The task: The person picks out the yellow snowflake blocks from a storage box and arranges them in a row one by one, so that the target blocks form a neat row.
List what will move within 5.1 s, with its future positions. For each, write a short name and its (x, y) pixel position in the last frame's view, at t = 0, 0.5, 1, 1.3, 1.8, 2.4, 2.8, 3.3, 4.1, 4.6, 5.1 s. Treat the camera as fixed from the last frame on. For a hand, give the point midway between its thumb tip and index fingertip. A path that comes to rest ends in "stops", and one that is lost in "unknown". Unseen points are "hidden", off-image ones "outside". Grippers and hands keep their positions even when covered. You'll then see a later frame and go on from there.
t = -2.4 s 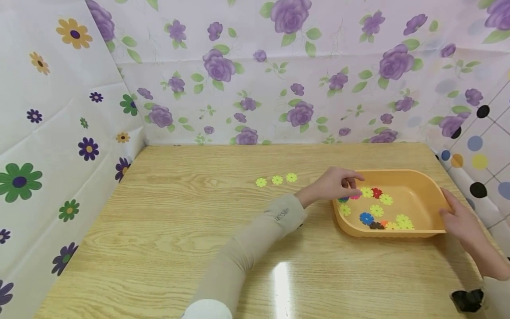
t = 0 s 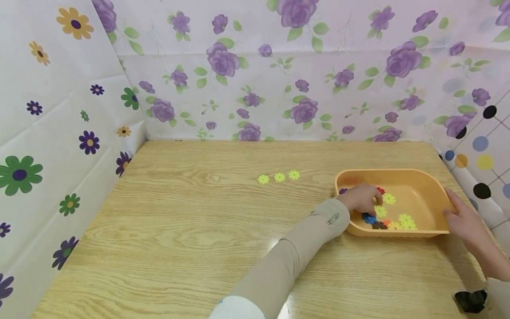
yellow snowflake block: (381, 212) (382, 213) (382, 214) (382, 215) (381, 216) (380, 215) (382, 209) (394, 197) (393, 193) (376, 193) (365, 195)
left hand: (373, 209) (372, 210) (372, 211) (373, 211) (373, 214) (372, 209) (376, 204) (386, 193) (384, 189) (369, 189) (358, 190)

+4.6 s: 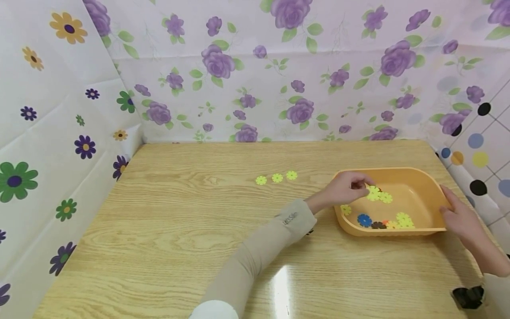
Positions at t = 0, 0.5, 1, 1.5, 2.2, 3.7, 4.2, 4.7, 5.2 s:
yellow snowflake block: (373, 192) (362, 194) (343, 192) (323, 186) (280, 174) (245, 181) stops
left hand: (366, 188) (355, 189) (337, 187) (317, 181) (275, 171) (239, 178) (237, 174) (274, 171) (320, 177)

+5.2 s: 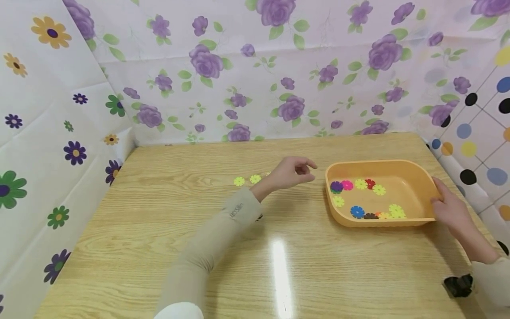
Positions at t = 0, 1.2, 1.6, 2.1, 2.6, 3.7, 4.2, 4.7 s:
yellow snowflake block: (338, 201) hidden (358, 197) (362, 196) (361, 196) (371, 183) (351, 167) (327, 165)
left hand: (311, 173) (362, 189) (368, 192) (358, 193) (353, 196) (368, 182) (349, 168) (325, 165)

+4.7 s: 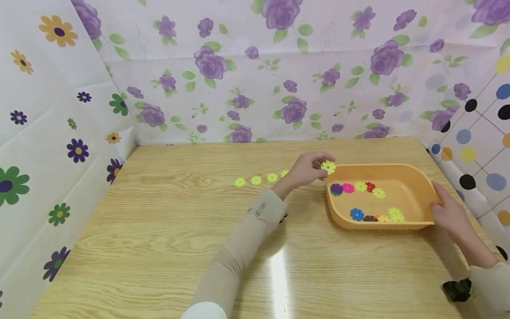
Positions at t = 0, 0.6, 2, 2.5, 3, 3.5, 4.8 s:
yellow snowflake block: (328, 167) (303, 165) (253, 169) (239, 173) (229, 181) stops
left hand: (327, 167) (302, 165) (251, 168) (237, 171) (226, 178) (224, 180) (274, 165)

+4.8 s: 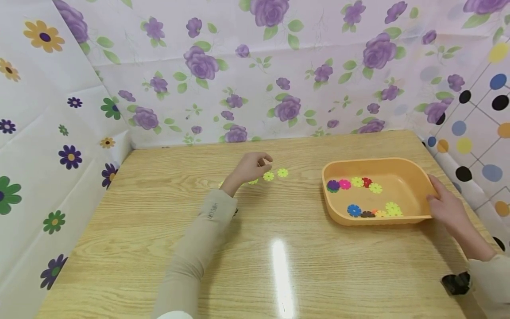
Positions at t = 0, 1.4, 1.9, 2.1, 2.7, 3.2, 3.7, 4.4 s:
left hand: (269, 164) (370, 182) (380, 195) (386, 201) (386, 209) (385, 211) (380, 211) (381, 198)

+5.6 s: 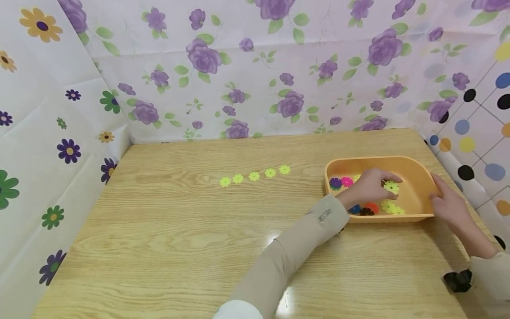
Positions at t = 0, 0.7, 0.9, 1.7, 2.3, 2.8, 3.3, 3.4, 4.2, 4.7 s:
yellow snowflake block: (391, 187) (384, 193) (381, 193) (358, 191) (326, 188) (305, 182) (282, 175) (280, 175) (242, 170) (225, 172)
left hand: (393, 189) (386, 194) (384, 194) (359, 191) (324, 182) (303, 176) (280, 170) (277, 170) (239, 166) (223, 168)

